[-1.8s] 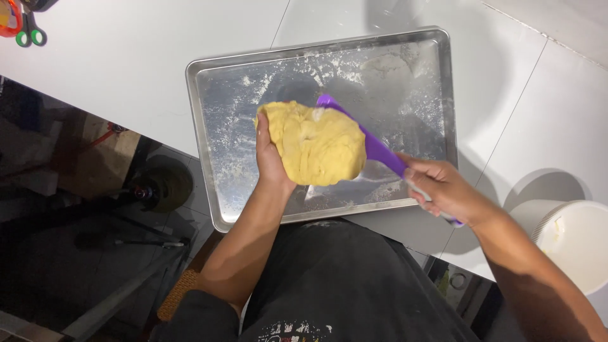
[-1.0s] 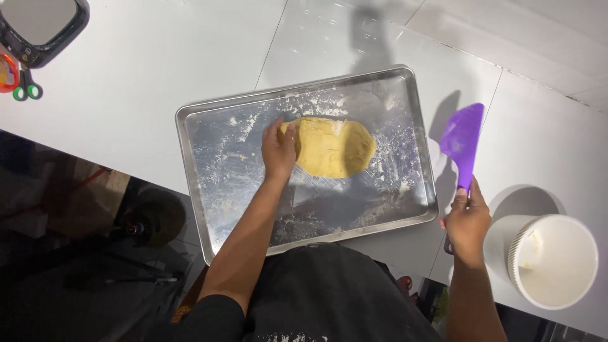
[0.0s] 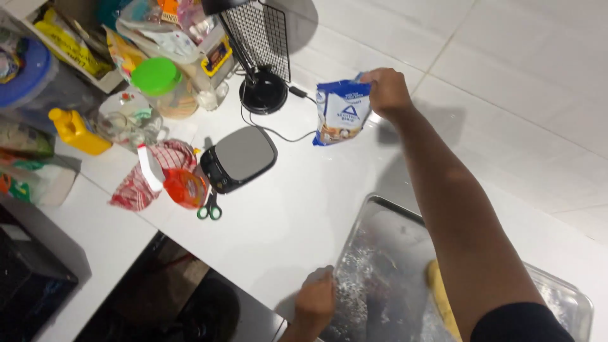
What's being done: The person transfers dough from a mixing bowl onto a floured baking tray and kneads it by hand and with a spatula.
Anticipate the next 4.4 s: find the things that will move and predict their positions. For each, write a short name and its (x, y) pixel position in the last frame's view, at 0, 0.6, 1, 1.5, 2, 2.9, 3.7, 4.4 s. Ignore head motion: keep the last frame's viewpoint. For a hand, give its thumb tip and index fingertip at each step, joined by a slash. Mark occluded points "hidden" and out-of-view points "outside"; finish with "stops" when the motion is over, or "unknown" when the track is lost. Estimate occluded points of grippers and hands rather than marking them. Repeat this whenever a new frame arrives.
yellow dough: (439, 294) (439, 294) (439, 294) (439, 294) (439, 294) (439, 294) (466, 301) (449, 295)
blue and white flour bag: (342, 111) (327, 123) (334, 122) (336, 125) (355, 118) stops
left hand: (333, 281)/(330, 266) (335, 263)/(330, 264) (334, 263)/(328, 265) (335, 256)/(330, 258) (330, 258)/(325, 262) (333, 269)/(323, 276) stops
right hand: (380, 86)/(362, 83) (331, 122)/(338, 116) (344, 127)/(347, 122) (345, 119)/(347, 126) (411, 124)/(407, 118) outside (408, 267)/(445, 253) (496, 308)/(531, 316)

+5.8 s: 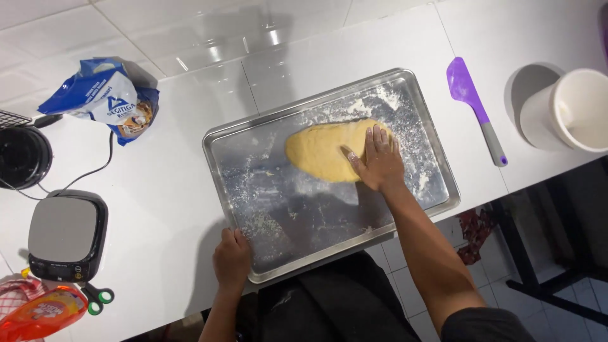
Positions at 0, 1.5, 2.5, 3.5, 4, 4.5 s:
yellow dough: (337, 150) (359, 145) (343, 147) (346, 146) (352, 143) (360, 144)
left hand: (238, 228)/(238, 238) (241, 232)/(242, 242) (237, 232)/(238, 239) (315, 132)/(298, 142) (329, 140)/(311, 125) (334, 138)/(334, 130)
right hand: (351, 152)/(374, 123) (357, 191)/(349, 150) (301, 187)/(301, 148) (373, 131)/(381, 124) (361, 143)/(378, 116) (367, 143)/(372, 125)

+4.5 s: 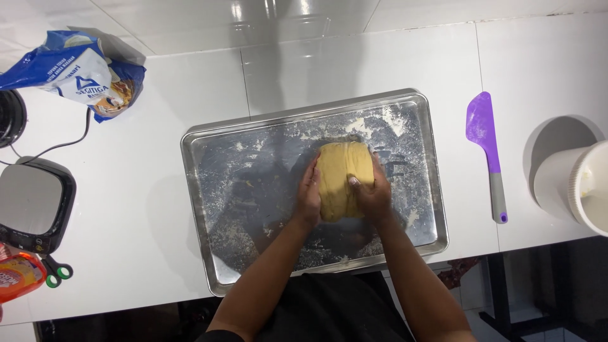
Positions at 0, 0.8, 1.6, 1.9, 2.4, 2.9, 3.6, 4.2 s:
yellow dough: (342, 179) (364, 150) (357, 182) (351, 186) (306, 199) (308, 200) (298, 222) (324, 224)
left hand: (315, 166)/(320, 154) (331, 149)/(324, 146) (345, 177)/(336, 186) (338, 188)/(327, 191) (257, 202)/(251, 204) (263, 213)/(253, 211) (191, 288)/(192, 285) (312, 235)/(317, 202)
right hand: (352, 176)/(365, 155) (395, 135)/(395, 130) (364, 175)/(370, 171) (353, 181)/(362, 171) (343, 202)/(347, 186) (346, 196)/(361, 179) (277, 222)/(295, 182) (285, 293)/(306, 255)

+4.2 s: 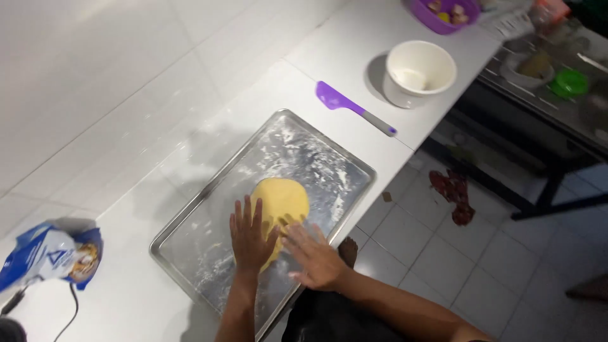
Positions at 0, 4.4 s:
yellow dough: (277, 211) (259, 240)
left hand: (277, 226)/(260, 200) outside
right hand: (288, 276)/(282, 239) (315, 217)/(305, 220)

